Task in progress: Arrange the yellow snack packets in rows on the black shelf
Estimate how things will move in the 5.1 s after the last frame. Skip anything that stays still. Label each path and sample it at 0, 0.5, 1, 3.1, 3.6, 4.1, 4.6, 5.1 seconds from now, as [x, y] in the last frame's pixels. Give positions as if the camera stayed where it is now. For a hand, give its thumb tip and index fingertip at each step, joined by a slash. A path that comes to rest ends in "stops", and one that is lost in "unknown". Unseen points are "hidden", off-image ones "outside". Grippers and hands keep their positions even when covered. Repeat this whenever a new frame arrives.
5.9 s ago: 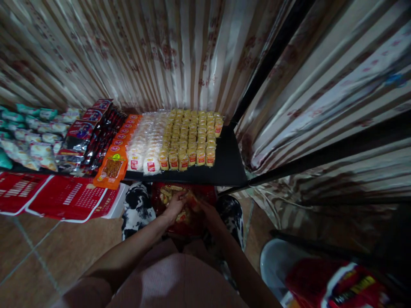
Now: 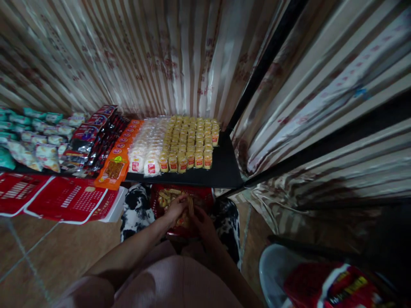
yellow snack packet with red label: [190, 205] [203, 204] [210, 193] [216, 143] [216, 141] stops
left hand: [190, 202]/[190, 195] [200, 199]/[199, 195] [209, 202]/[205, 195] unknown
right hand: [190, 213]/[190, 205] [215, 205]/[207, 203] [222, 192]/[216, 192] [220, 146]/[218, 141] unknown

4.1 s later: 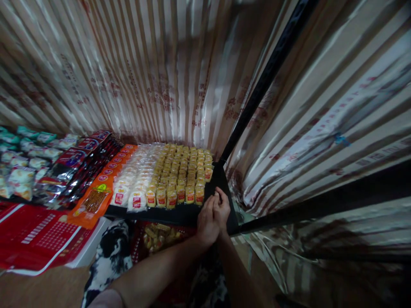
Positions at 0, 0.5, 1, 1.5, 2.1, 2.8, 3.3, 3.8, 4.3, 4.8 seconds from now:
left hand: [215, 206]/[216, 196] [190, 215]/[187, 201] [190, 212]/[186, 200] [189, 213]/[185, 200] [188, 216]/[185, 201] [195, 216]/[196, 203] unknown
right hand: [217, 197]/[215, 191] [203, 204]/[201, 198] [183, 173]/[182, 168] [182, 164]/[181, 163] [199, 177]/[195, 172] [199, 203]/[194, 197] [203, 192]/[197, 186] [193, 170]/[192, 166] [194, 176]/[193, 174] [193, 174]/[193, 170]

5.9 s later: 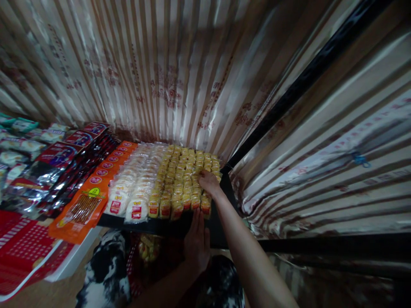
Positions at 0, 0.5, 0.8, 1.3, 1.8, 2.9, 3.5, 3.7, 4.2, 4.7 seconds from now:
left hand: [204, 230]/[202, 212] [204, 230]/[202, 213] [204, 230]/[202, 212] [204, 230]/[202, 212] [204, 230]/[203, 212] [205, 231]/[203, 213] [203, 228]/[201, 212] [203, 228]/[201, 213] [203, 226]/[201, 213] [205, 235]/[213, 223]
right hand: [199, 178]/[196, 176] [200, 177]/[197, 171] [199, 176]/[196, 170] [199, 174]/[198, 166] [196, 171]/[196, 163] [197, 161]/[195, 158] [214, 211]/[218, 204] [209, 211]/[212, 201] [209, 208]/[209, 202] [208, 207]/[209, 200]

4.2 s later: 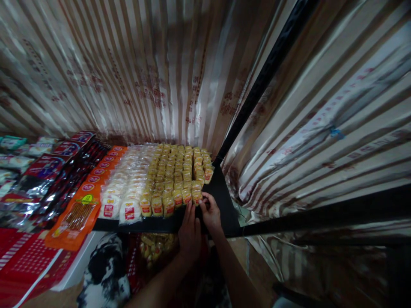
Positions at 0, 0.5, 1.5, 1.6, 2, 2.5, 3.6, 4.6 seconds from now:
left hand: [196, 218]/[194, 205] [198, 226]/[205, 213] [199, 216]/[203, 204] [199, 215]/[203, 204] [199, 215]/[203, 203] [193, 217]/[200, 209] [190, 217]/[200, 203] [196, 216]/[202, 204]
right hand: [201, 200]/[201, 194] [200, 199]/[201, 193] [206, 186]/[202, 181] [206, 185]/[202, 180] [207, 183]/[201, 177] [207, 183]/[200, 177] [205, 183]/[202, 175] [206, 175]/[201, 171]

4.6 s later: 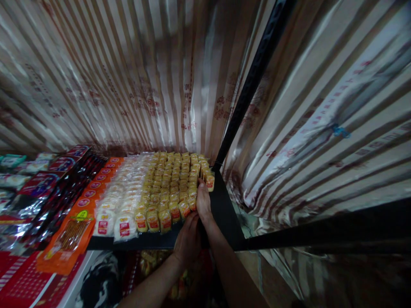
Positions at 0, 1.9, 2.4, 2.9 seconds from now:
left hand: [194, 229]/[200, 215] [194, 230]/[199, 217] [190, 162]/[185, 152] [198, 160]/[193, 154]
right hand: [203, 184]/[198, 178] [199, 173]/[195, 168] stops

